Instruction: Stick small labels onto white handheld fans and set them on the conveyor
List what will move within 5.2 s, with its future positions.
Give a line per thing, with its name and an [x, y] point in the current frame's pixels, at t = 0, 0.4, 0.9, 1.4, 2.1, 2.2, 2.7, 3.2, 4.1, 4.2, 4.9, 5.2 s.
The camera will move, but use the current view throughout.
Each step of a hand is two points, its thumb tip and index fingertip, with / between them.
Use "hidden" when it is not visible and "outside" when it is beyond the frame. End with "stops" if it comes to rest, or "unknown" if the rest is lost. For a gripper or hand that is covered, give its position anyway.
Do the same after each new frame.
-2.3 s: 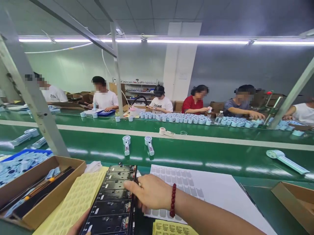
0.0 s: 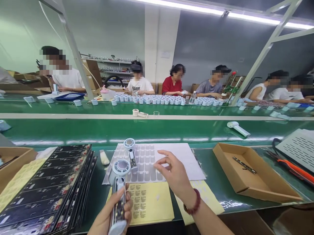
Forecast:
pale blue-white handheld fan: [119, 193] [117, 195] [117, 191] [120, 189] [123, 191] [123, 192] [121, 189] [130, 175] [147, 147] [150, 140] [165, 126] [165, 126]
pale blue-white handheld fan: [131, 152] [131, 152] [131, 152] [131, 152] [131, 152] [131, 152] [131, 152] [131, 152] [131, 152] [131, 152] [130, 167] [130, 174]
small grey label: hidden [124, 222] [121, 211] [121, 213] hidden hidden hidden hidden hidden hidden hidden hidden
left hand: [128, 187]/[127, 185] [124, 184]/[123, 185] [122, 180]/[123, 182] [122, 185]/[127, 178] [134, 196]/[132, 184] [134, 197]/[130, 184] [133, 195]/[130, 184] [125, 173]/[130, 171] [141, 152]/[142, 149] [141, 151]/[140, 146] unknown
right hand: [154, 163]/[155, 154] [125, 215]/[129, 189] [122, 206]/[125, 185] [122, 201]/[143, 165] [156, 192]/[154, 198] [151, 189]/[150, 194] [148, 187]/[148, 192] [136, 196]/[136, 198] [146, 160]/[155, 147] [149, 150]/[158, 141] [162, 150]/[160, 141] [164, 170]/[157, 161]

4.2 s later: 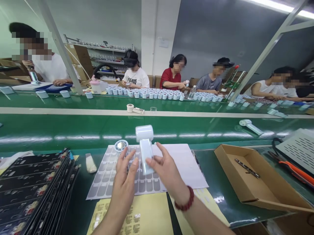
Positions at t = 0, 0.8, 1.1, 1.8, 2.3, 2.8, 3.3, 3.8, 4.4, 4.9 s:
pale blue-white handheld fan: [146, 149] [165, 130] stops
pale blue-white handheld fan: [122, 150] [120, 176] [119, 189] [110, 199] [112, 197] [114, 199] [113, 198] [113, 203] [118, 203] [125, 190]
small grey label: hidden hidden hidden hidden [140, 193] outside [109, 234] hidden hidden hidden
right hand: [144, 157]/[155, 143] [159, 154]/[157, 142] [161, 176]/[154, 166] [158, 175]/[159, 157] [146, 188]/[150, 167] outside/[123, 191] outside/[120, 192] [145, 201]/[144, 201] [140, 215]/[141, 219] [128, 215]/[129, 220]

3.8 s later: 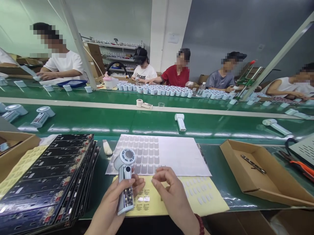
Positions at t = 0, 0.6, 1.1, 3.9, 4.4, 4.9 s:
pale blue-white handheld fan: [126, 180] [130, 181] [135, 171] [171, 121] stops
left hand: [134, 180]/[134, 171] [139, 173]/[137, 170] [132, 162]/[136, 158] unknown
right hand: [154, 178]/[153, 178] [150, 187]/[151, 190] [141, 185]/[142, 187] [167, 166]/[162, 154] [167, 168]/[163, 159] [167, 167]/[165, 156]

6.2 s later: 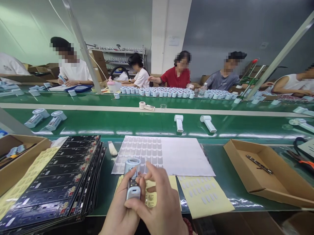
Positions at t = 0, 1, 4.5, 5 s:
pale blue-white handheld fan: [133, 180] [134, 180] [171, 121] [171, 121]
pale blue-white handheld fan: [56, 120] [56, 120] [127, 184] [129, 182]
small grey label: hidden hidden [153, 150] [133, 200]
left hand: [136, 172]/[137, 172] [142, 177]/[142, 174] [132, 179]/[134, 173] [134, 169]/[135, 170]
right hand: [130, 198]/[145, 162] [150, 195]/[151, 199] [155, 146]/[159, 135] [135, 197]/[140, 172]

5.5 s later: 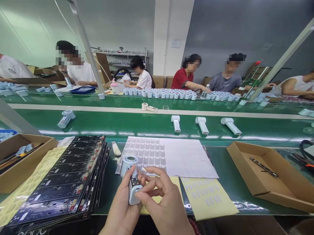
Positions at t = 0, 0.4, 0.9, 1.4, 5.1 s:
pale blue-white handheld fan: [132, 180] [132, 185] [135, 191] hidden [176, 122]
pale blue-white handheld fan: [66, 119] [66, 119] [66, 119] [66, 119] [140, 188]
left hand: [136, 170]/[137, 171] [138, 180]/[140, 177] [145, 186]/[145, 180] unknown
right hand: [137, 198]/[140, 172] [156, 184]/[158, 173] [159, 203]/[158, 206] [145, 199]/[146, 200] [166, 176]/[174, 155]

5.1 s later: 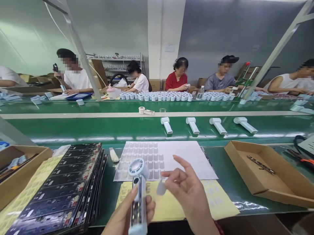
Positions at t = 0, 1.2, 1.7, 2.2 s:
pale blue-white handheld fan: [138, 196] [136, 192] [127, 197] [127, 197]
small grey label: [161, 187] [139, 209] hidden hidden
left hand: [139, 187]/[141, 190] [141, 179]/[141, 180] [138, 194]/[138, 186] [139, 195]/[136, 188]
right hand: [164, 181]/[172, 159] [138, 208]/[146, 175] [152, 181]/[152, 187] [152, 181]/[151, 186]

